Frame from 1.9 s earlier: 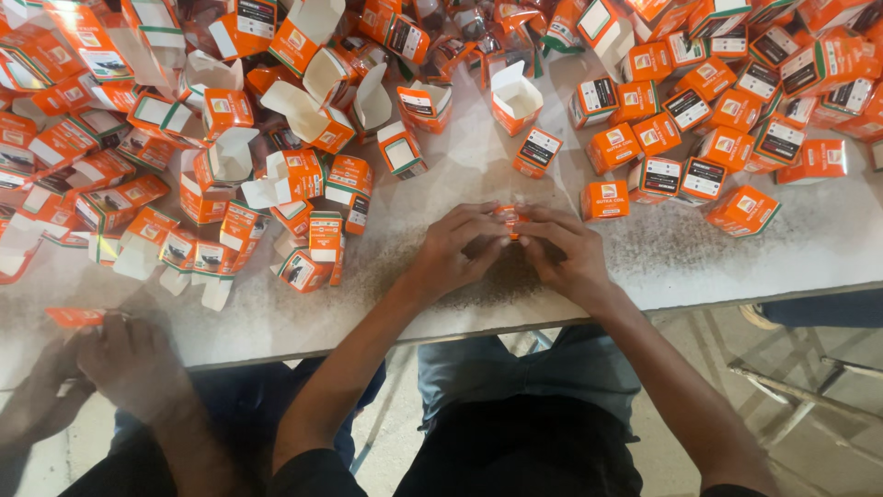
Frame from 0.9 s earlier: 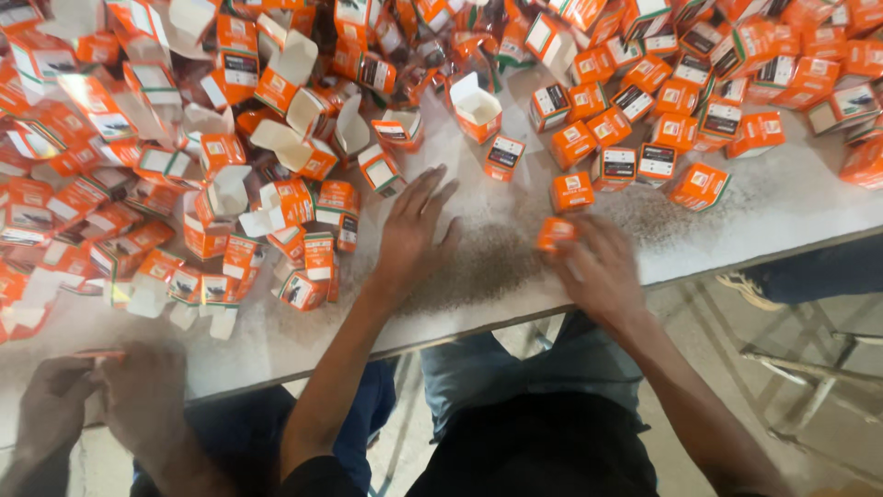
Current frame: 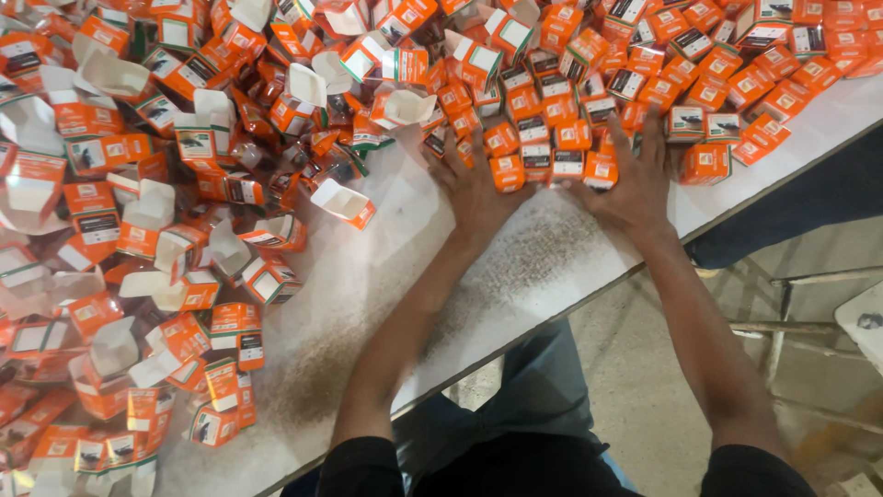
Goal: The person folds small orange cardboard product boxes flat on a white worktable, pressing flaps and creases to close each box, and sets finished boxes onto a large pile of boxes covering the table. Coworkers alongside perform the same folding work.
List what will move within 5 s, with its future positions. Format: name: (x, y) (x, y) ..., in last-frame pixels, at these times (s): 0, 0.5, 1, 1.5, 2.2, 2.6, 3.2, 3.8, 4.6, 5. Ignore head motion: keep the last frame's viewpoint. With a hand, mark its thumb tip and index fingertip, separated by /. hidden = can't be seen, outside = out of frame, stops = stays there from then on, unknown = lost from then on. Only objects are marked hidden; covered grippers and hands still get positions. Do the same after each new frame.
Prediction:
small orange box: (345, 204) (345, 204) (348, 199) (367, 310) (392, 283) (383, 300) (393, 295) (397, 298) (400, 288) (403, 289)
orange plastic packet: hidden hidden hidden (382, 222) (416, 297) (413, 289) (415, 285) (419, 289) (419, 290) (497, 215)
small orange box: (508, 171) (561, 110) hidden hidden hidden hidden hidden hidden hidden hidden
small orange box: (537, 160) (591, 97) hidden hidden hidden hidden hidden hidden hidden hidden
left hand: (541, 183)/(475, 122) (579, 151)/(526, 81) (387, 197)/(314, 174) (405, 312)/(343, 280) (429, 308)/(391, 254) (424, 307)/(395, 264) (424, 307)/(403, 267) (430, 308)/(410, 267) (438, 310)/(400, 252) (441, 310)/(406, 254)
right hand: (561, 183)/(612, 110) (603, 75)/(708, 2) (447, 166)/(440, 131) (397, 223)/(368, 203) (433, 307)/(418, 286) (415, 282)/(419, 268) (420, 304)/(412, 270) (425, 299)/(420, 276) (434, 295)/(429, 266) (523, 213)/(513, 205)

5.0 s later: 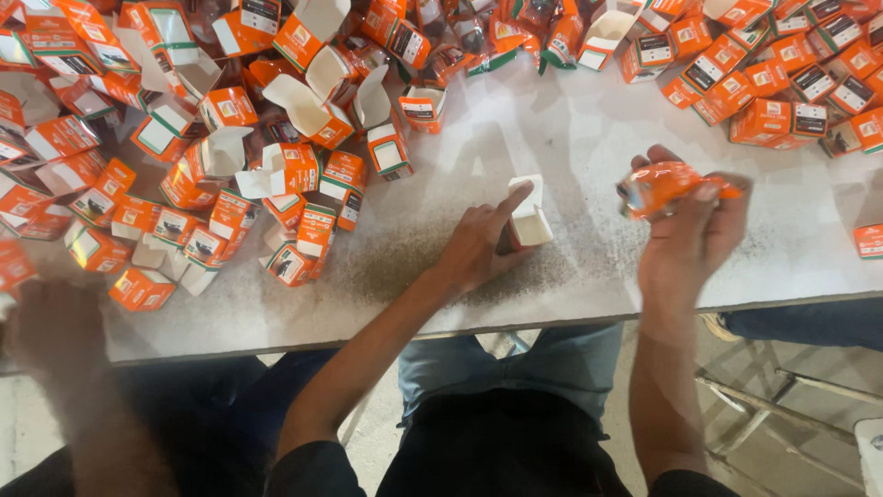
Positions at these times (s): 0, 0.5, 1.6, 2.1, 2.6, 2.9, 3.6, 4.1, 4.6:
orange plastic packet: (669, 188) (541, 235) (526, 237) (516, 228) hidden hidden hidden hidden hidden
left hand: (527, 255)/(526, 187) (518, 258)/(523, 199) (528, 260)/(532, 206) (520, 254)/(520, 204) (506, 246)/(514, 208) (500, 251)/(522, 214) (494, 250)/(513, 237) (511, 253)/(511, 239) (510, 258)/(508, 246)
right hand: (704, 197)/(693, 185) (566, 219)/(563, 212) (548, 238)/(536, 227) (532, 246)/(528, 219) (526, 250)/(534, 219) (525, 250)/(526, 223) (531, 255)/(526, 242) (531, 247)/(532, 228) (530, 252)/(527, 236)

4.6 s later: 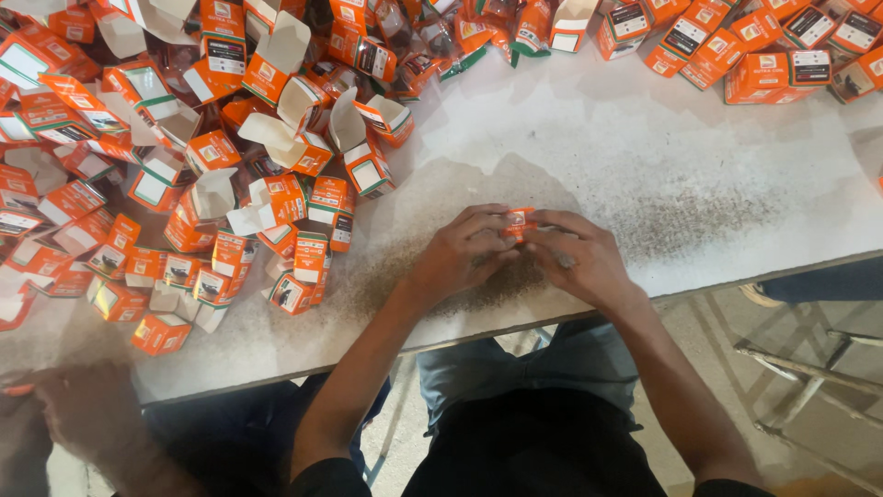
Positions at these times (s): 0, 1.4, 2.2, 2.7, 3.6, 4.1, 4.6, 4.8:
small orange box: (519, 224) (674, 93) stops
left hand: (511, 256)/(507, 245) (377, 168)/(332, 124) (447, 195)/(408, 144) (436, 193)/(383, 138) (437, 196)/(424, 171) (424, 169)/(418, 153) (389, 210)/(330, 136) (460, 336)/(362, 249)
right hand: (531, 248)/(525, 232) (397, 14)/outside outside (301, 2)/outside (406, 119)/(377, 45) (462, 219)/(427, 188) unknown

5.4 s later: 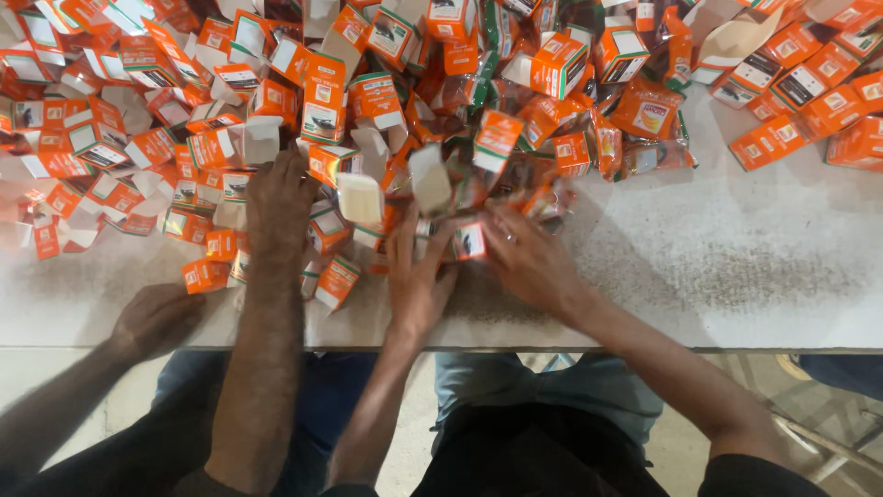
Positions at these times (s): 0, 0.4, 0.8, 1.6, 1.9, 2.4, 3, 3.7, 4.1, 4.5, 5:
small orange box: hidden hidden hidden (544, 268) (556, 271) (548, 275) (553, 276) (563, 268) (565, 263) (562, 257) (563, 252)
orange plastic packet: hidden (516, 49) (633, 124) (639, 245) (636, 270) (572, 271) (572, 279) (571, 275) (574, 269) (562, 262) hidden
left hand: (451, 267)/(448, 219) (439, 69)/(436, 11) (498, 185)/(489, 151) (565, 300)/(552, 263) (563, 304)/(556, 248) (564, 303)/(558, 227) (561, 312)/(568, 233) (567, 302)/(570, 229) (569, 298)/(560, 224) (562, 280)/(542, 245) (553, 283)/(560, 256)
right hand: (485, 256)/(483, 211) (502, 52)/(515, 11) (666, 110)/(678, 112) (622, 270)/(648, 233) (629, 284)/(675, 253) (569, 328)/(569, 272) (585, 322)/(575, 269) (573, 287)/(581, 269) (557, 322)/(572, 265) (570, 287)/(577, 243) (568, 290)/(565, 259)

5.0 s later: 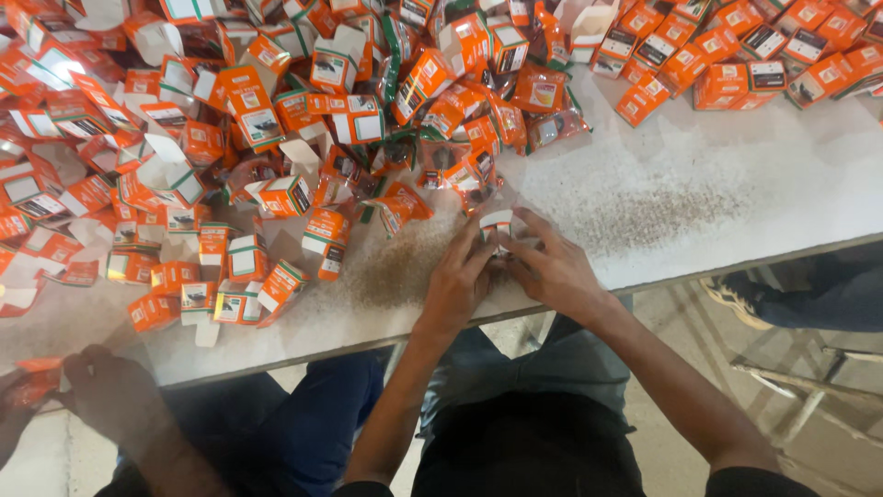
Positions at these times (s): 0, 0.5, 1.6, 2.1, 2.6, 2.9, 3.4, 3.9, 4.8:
small orange box: (497, 232) (497, 252) (545, 200) (641, 120) stops
orange plastic packet: (397, 207) (397, 207) (397, 207) (448, 252) (525, 254) (541, 236) (553, 212) (492, 254) (489, 254)
small orange box: hidden hidden hidden hidden hidden (457, 215) (476, 244) (481, 263) (485, 255)
left hand: (495, 263)/(495, 235) (490, 266)/(489, 247) (450, 261)/(450, 238) (432, 264)/(432, 234) (441, 99)/(427, 51) (456, 238)/(435, 193) (488, 281)/(463, 224) (498, 289)/(489, 238) (500, 283)/(489, 237)
right hand: (509, 266)/(499, 236) (512, 269)/(515, 249) (524, 237)/(524, 210) (481, 258)/(455, 230) (545, 259)/(522, 242) (563, 242)/(553, 216) (545, 246)/(567, 200) (516, 276)/(509, 251) (498, 274)/(486, 255)

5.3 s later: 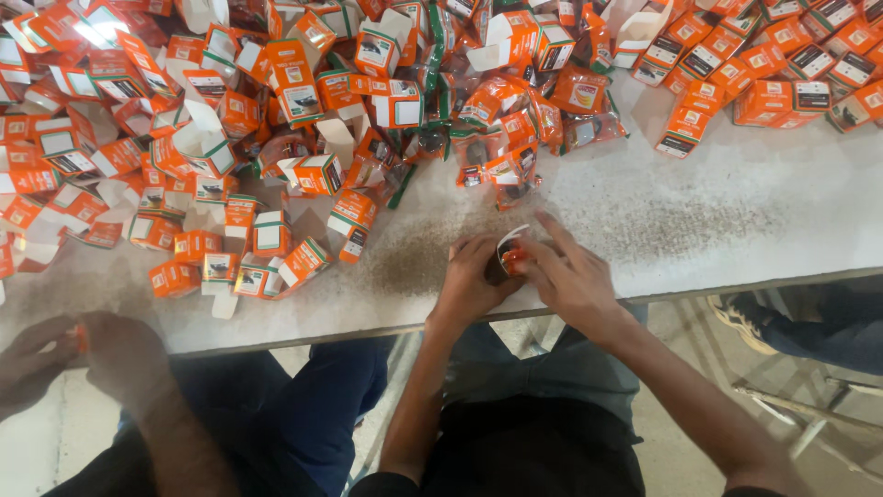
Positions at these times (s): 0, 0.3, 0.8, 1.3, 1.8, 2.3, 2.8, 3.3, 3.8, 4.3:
small orange box: (506, 255) (513, 252) (510, 254) (519, 264) (521, 268) (516, 263) (518, 262) (762, 172) stops
orange plastic packet: (512, 177) (512, 177) (512, 177) (512, 177) (512, 177) (512, 177) (512, 177) (559, 237) (544, 274) (547, 288)
small orange box: (396, 104) (396, 104) (396, 104) (396, 104) (396, 104) (396, 104) (396, 104) (396, 104) (393, 90) (512, 253)
left hand: (521, 280)/(512, 239) (519, 284)/(506, 244) (512, 276)/(496, 246) (498, 289)/(511, 275) (513, 293)/(518, 274) (515, 292)/(513, 278) (502, 278)/(506, 263) (534, 252)/(539, 228) (409, 112)/(379, 105) (530, 265)/(523, 237)
right hand: (520, 274)/(515, 249) (513, 305)/(505, 254) (522, 284)/(523, 249) (526, 289)/(522, 272) (531, 293)/(528, 272) (526, 281)/(526, 272) (530, 292)/(530, 276) (548, 274)/(566, 230) (542, 285)/(536, 277) (529, 303)/(543, 303)

